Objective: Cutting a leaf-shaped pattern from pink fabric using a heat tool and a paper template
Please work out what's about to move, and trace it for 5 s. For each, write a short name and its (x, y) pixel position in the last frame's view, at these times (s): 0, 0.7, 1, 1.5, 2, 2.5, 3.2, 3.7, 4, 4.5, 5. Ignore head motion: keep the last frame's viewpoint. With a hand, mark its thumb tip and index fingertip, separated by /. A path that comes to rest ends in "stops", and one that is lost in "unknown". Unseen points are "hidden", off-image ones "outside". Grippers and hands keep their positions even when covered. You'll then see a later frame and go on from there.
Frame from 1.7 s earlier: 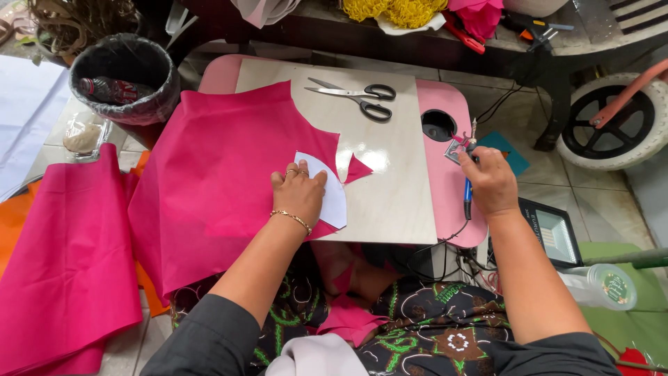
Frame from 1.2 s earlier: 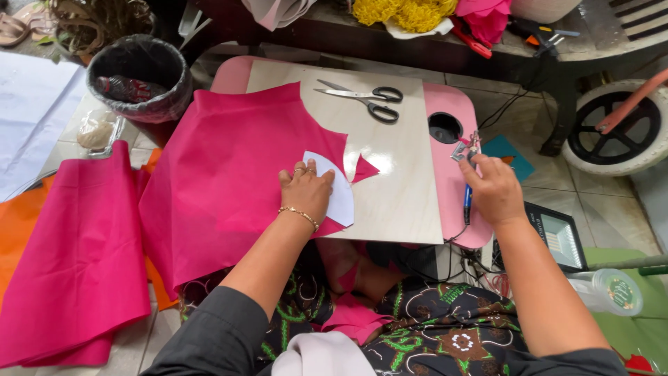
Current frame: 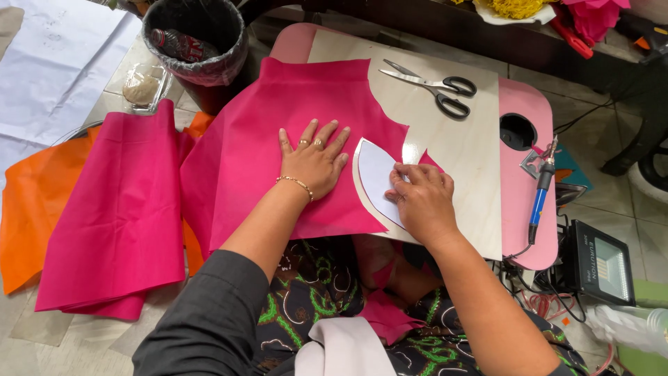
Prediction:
white paper leaf template: (380, 182) (414, 213) (425, 212) (445, 211) (470, 209) (392, 160) (390, 163) (389, 161) (397, 175) (543, 194) (393, 154)
pink fabric sheet with cutouts: (282, 151) (287, 147) (288, 152) (288, 152) (288, 152) (288, 152) (288, 152) (288, 152) (284, 155) (302, 186) (304, 191)
pink fabric leaf cutout: hidden hidden (509, 205) (527, 194) (494, 163) (585, 118) outside outside stops
left hand: (345, 153)/(348, 131) (359, 148)/(363, 124) (406, 157)/(407, 158) (482, 227)/(490, 202) (452, 188)/(456, 178) (378, 164)/(380, 135) (370, 181)/(382, 169) (372, 178)/(383, 168) (367, 162)/(372, 152) (385, 227)/(385, 195) (374, 170)/(375, 146)
right hand: (388, 192)/(391, 176) (437, 247)/(434, 237) (545, 239)/(565, 222) (538, 239)/(535, 237) (520, 209)/(513, 216) (635, 170)/(647, 151) outside (434, 154)/(437, 138) (377, 231)/(391, 202) (569, 238)/(558, 244) (403, 190)/(398, 184)

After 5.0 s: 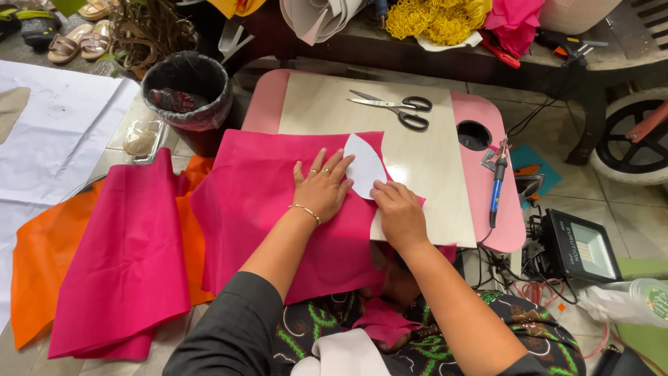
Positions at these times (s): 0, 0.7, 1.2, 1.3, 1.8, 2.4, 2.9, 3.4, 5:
blue soldering iron: (498, 182) (498, 182) (498, 182) (498, 182) (498, 182) (498, 182) (498, 182) (498, 182) (593, 147)
left hand: (349, 182)/(349, 162) (361, 175)/(355, 150) (371, 180)/(354, 150) (371, 180)/(358, 149) (372, 180)/(364, 152) (372, 179)/(362, 152) (373, 181)/(361, 151) (379, 191)/(360, 153) (381, 194)/(360, 154)
right hand: (378, 196)/(373, 192) (379, 207)/(386, 191) (408, 197)/(408, 184) (407, 198)/(406, 184) (400, 203)/(386, 195) (400, 204)/(389, 198) (398, 202)/(393, 196) (537, 199)/(526, 181) (594, 207)/(594, 239)

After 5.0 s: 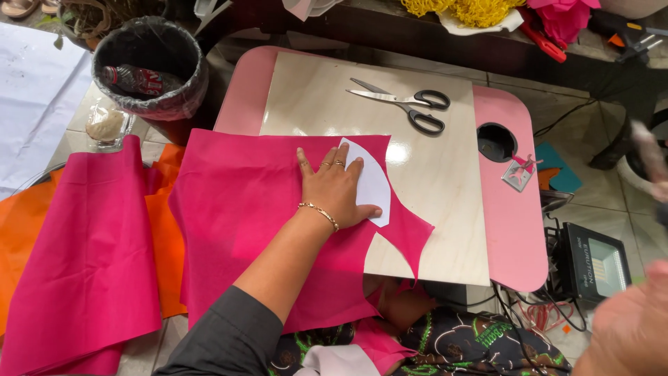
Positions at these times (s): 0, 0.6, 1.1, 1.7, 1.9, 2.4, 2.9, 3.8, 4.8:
blue soldering iron: (655, 178) (421, 142) (410, 150) (410, 150) (409, 150) (410, 150) (413, 153) (422, 161) (426, 178)
left hand: (381, 214)/(358, 162) (381, 205)/(359, 160) (383, 205)/(349, 150) (383, 205)/(348, 148) (382, 205)/(348, 149) (382, 205)/(348, 149) (382, 206)/(348, 149) (382, 205)/(352, 149) (382, 204)/(358, 149)
right hand: (643, 251)/(638, 291) (413, 143)/(420, 139) (405, 152)/(411, 149) (401, 153)/(405, 148) (401, 153)/(406, 149) (402, 153)/(407, 150) (406, 157)/(412, 153) (415, 164)/(420, 160) (419, 181)/(423, 176)

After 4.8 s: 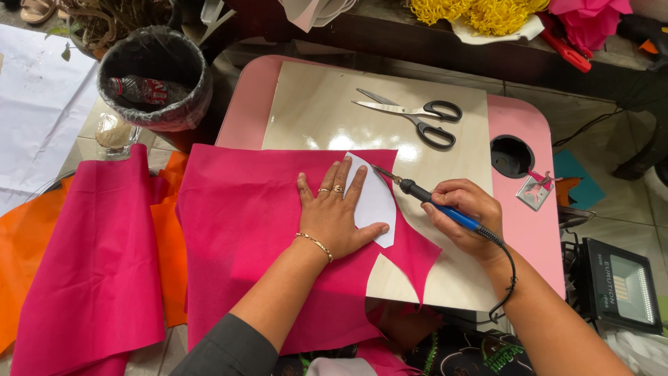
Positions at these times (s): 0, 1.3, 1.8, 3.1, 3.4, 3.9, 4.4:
blue soldering iron: (434, 204) (432, 217) (434, 222) (437, 237) (438, 240) (447, 236) (450, 214)
right hand: (426, 205)/(431, 200) (430, 225)/(431, 222) (432, 230)/(434, 229) (435, 245)/(437, 246) (437, 248)/(438, 249) (437, 241)/(441, 238) (435, 215)/(441, 210)

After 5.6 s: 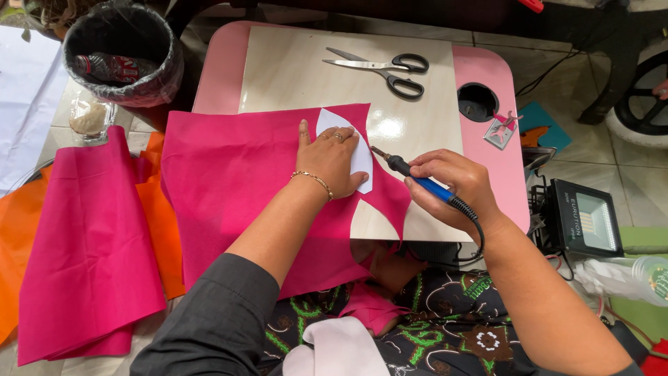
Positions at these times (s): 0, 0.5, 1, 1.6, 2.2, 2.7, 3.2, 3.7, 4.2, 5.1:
blue soldering iron: (420, 179) (421, 189) (421, 195) (420, 197) (419, 203) (418, 210) (415, 216) (412, 223) (410, 227) (406, 237)
left hand: (363, 174)/(354, 137) (363, 174)/(354, 137) (366, 172)/(357, 139) (365, 174)/(367, 156) (365, 174)/(369, 154) (365, 175)/(367, 157) stops
right hand: (405, 177)/(412, 177) (408, 187)/(414, 188) (408, 193)/(415, 195) (409, 195)/(414, 197) (408, 201)/(413, 203) (406, 206)/(411, 210) (401, 214)/(406, 216) (399, 221)/(404, 223) (397, 224)/(402, 227) (397, 234)/(400, 237)

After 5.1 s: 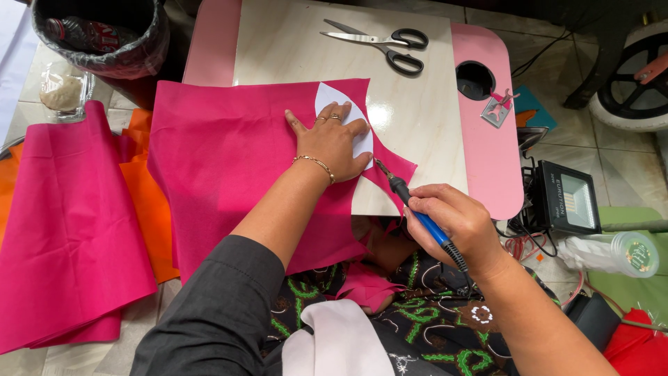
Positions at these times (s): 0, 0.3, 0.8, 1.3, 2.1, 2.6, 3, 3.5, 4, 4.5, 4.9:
blue soldering iron: (414, 209) (415, 210) (415, 203) (413, 204) (411, 217) (411, 222) (418, 222) (460, 155) (442, 142) (436, 141) (434, 142)
right hand: (405, 207)/(409, 209) (406, 207)/(409, 210) (406, 199)/(410, 203) (405, 201)/(409, 204) (401, 212)/(405, 217) (401, 216)/(406, 221) (406, 218)/(411, 220) (471, 155)/(472, 152) (448, 138)/(449, 135) (441, 140)/(446, 139) (439, 141)/(444, 139)

